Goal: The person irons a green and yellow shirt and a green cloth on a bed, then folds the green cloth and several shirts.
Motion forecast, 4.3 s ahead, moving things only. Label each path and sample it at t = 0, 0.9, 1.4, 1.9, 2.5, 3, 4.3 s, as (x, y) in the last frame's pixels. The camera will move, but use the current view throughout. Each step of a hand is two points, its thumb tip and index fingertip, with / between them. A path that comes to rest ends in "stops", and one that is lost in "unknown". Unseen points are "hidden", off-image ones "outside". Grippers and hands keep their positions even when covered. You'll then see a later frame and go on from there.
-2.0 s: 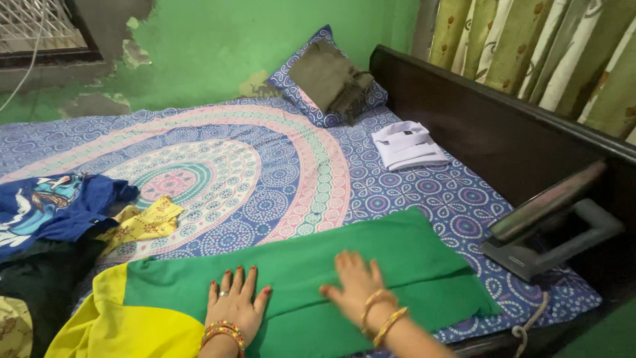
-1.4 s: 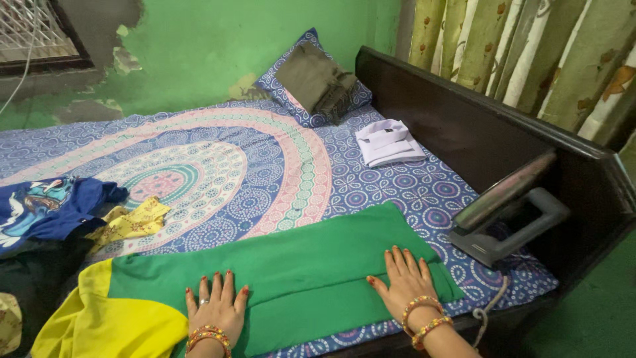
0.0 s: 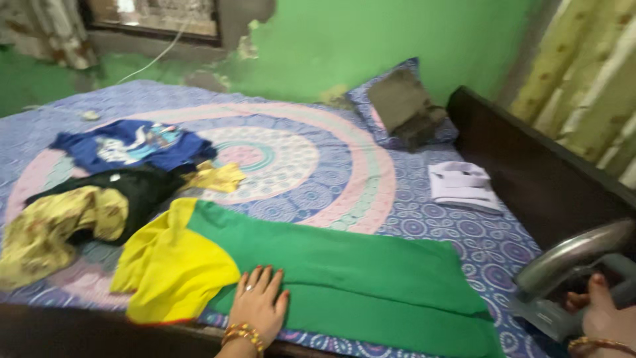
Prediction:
grey and steel clothes iron: (574, 280) (328, 268) (318, 250) (343, 261) (355, 271) (361, 247) (408, 262)
left hand: (284, 293)/(278, 268) (282, 290)/(275, 275) (282, 291)/(274, 277) (278, 290)/(272, 275) (287, 261)/(272, 253) (297, 257)/(279, 236) (297, 262)/(280, 241)
right hand: (584, 278)/(573, 292) (316, 244)/(339, 244) (313, 226)/(331, 230) (339, 236)/(357, 241) (352, 245)/(370, 249) (367, 222)/(375, 229) (417, 239)/(419, 248)

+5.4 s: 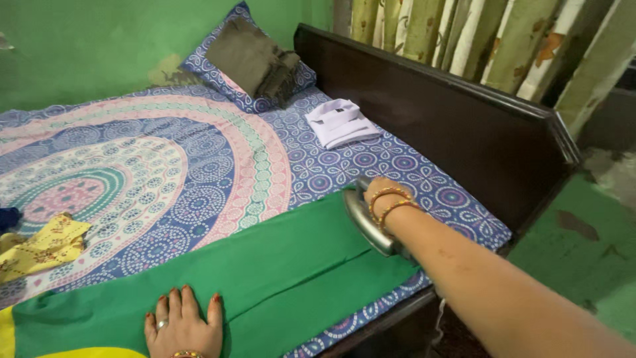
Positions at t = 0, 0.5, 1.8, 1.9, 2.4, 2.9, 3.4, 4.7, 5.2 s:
grey and steel clothes iron: (372, 217) (386, 211) (318, 261) (298, 276) (227, 309) (322, 260) (255, 300) (408, 242) (409, 233)
left hand: (215, 298)/(181, 286) (215, 300)/(182, 286) (195, 357)/(165, 335) outside/(161, 338) outside/(146, 339) outside/(157, 338) outside/(158, 342) outside/(161, 343) (234, 310)/(208, 284)
right hand: (368, 193)/(378, 196) (385, 189)/(395, 191) (311, 257)/(322, 233) (287, 273)/(302, 247) (211, 309)/(232, 273) (314, 256)/(327, 231) (242, 300)/(263, 264) (391, 218)/(415, 217) (396, 211)/(420, 209)

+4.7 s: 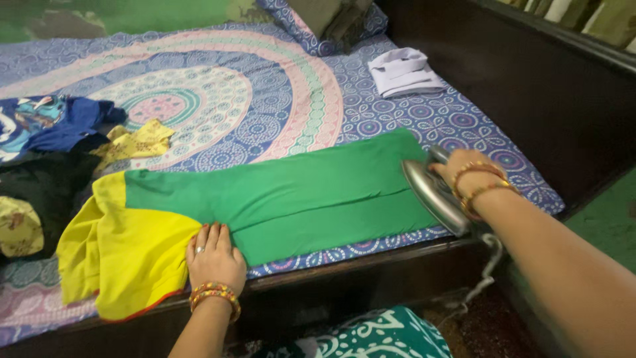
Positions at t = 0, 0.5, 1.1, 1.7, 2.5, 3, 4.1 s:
grey and steel clothes iron: (441, 193) (445, 187) (431, 176) (372, 190) (305, 174) (354, 168) (410, 158)
left hand: (231, 246)/(221, 224) (277, 216)/(260, 192) (273, 220)/(257, 197) (271, 217)/(247, 197) stops
right hand: (430, 167)/(455, 172) (436, 163)/(463, 166) (426, 155)/(450, 157) (360, 170)/(380, 163) (293, 154)/(311, 147) (344, 149)/(365, 147) (403, 136)/(423, 136)

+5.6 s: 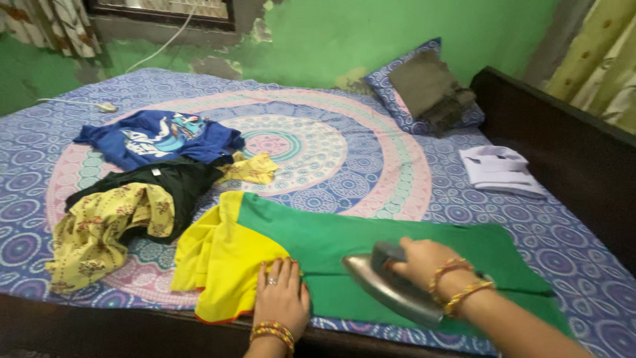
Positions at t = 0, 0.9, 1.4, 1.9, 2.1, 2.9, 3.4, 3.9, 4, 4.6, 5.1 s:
grey and steel clothes iron: (394, 284) (351, 269) (316, 238) (348, 253) (357, 256) (379, 250) (422, 277) (401, 247) (401, 248) (403, 285) (348, 283)
right hand: (389, 266)/(405, 254) (346, 252)/(363, 242) (311, 221)/(326, 214) (339, 233)/(355, 228) (349, 234)/(365, 230) (370, 230)/(394, 226) (414, 253)/(438, 251) (397, 226)/(418, 224) (397, 228)/(419, 225) (402, 268)/(416, 258) (343, 265)/(359, 253)

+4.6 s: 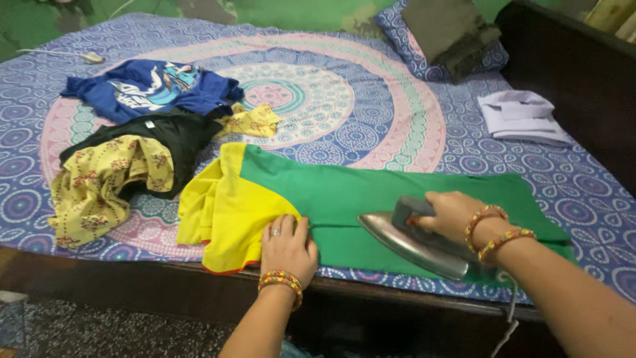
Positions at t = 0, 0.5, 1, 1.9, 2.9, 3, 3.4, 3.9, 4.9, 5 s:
grey and steel clothes iron: (413, 239) (356, 237) (387, 251) (378, 234) (376, 221) (378, 222) (378, 223) (295, 203) (301, 188) (304, 189)
green and yellow shirt: (358, 219) (358, 219) (359, 223) (343, 218) (340, 212) (342, 213) (341, 215) (341, 205) (334, 208) (337, 210)
left hand: (309, 238)/(303, 216) (307, 241)/(298, 227) (241, 238)/(222, 224) (234, 218)/(246, 217) (267, 198)/(266, 191) (286, 207)/(282, 204) (246, 189)/(236, 181) (223, 195)/(217, 197) stops
right hand: (413, 223)/(429, 212) (351, 219)/(368, 207) (384, 235)/(401, 231) (393, 221)/(409, 220) (393, 214)/(411, 214) (392, 214)/(413, 213) (395, 216)/(415, 217) (298, 187)/(317, 178) (294, 168)/(314, 167) (297, 169)/(316, 166)

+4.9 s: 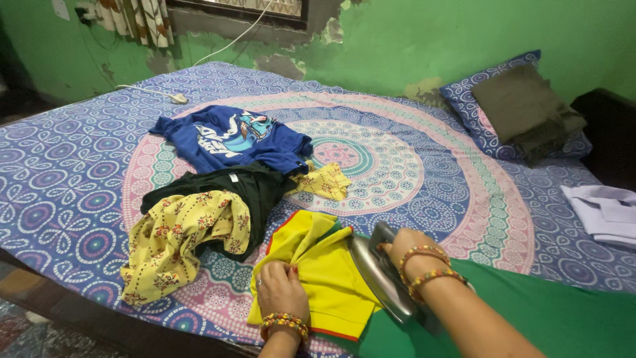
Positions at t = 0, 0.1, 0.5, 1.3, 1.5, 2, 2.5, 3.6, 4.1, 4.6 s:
grey and steel clothes iron: (384, 272) (386, 274) (409, 299) (372, 281) (378, 276) (425, 299) outside outside outside outside
green and yellow shirt: (427, 308) (432, 310) (428, 309) (428, 303) (426, 306) (430, 315) (449, 334) (439, 322) stops
left hand: (293, 268)/(286, 271) (293, 268)/(286, 271) (301, 268)/(289, 274) (292, 266)/(283, 271) (292, 266)/(283, 271) (292, 265)/(282, 269) (297, 272)/(282, 273) (434, 339)/(419, 298) (436, 340)/(423, 301) (446, 342)/(429, 305)
right hand: (380, 249)/(399, 248) (382, 249)/(401, 247) (408, 273)/(427, 270) (373, 260)/(388, 250) (375, 253)/(394, 247) (422, 274)/(440, 272) (480, 337)/(502, 333) outside outside outside

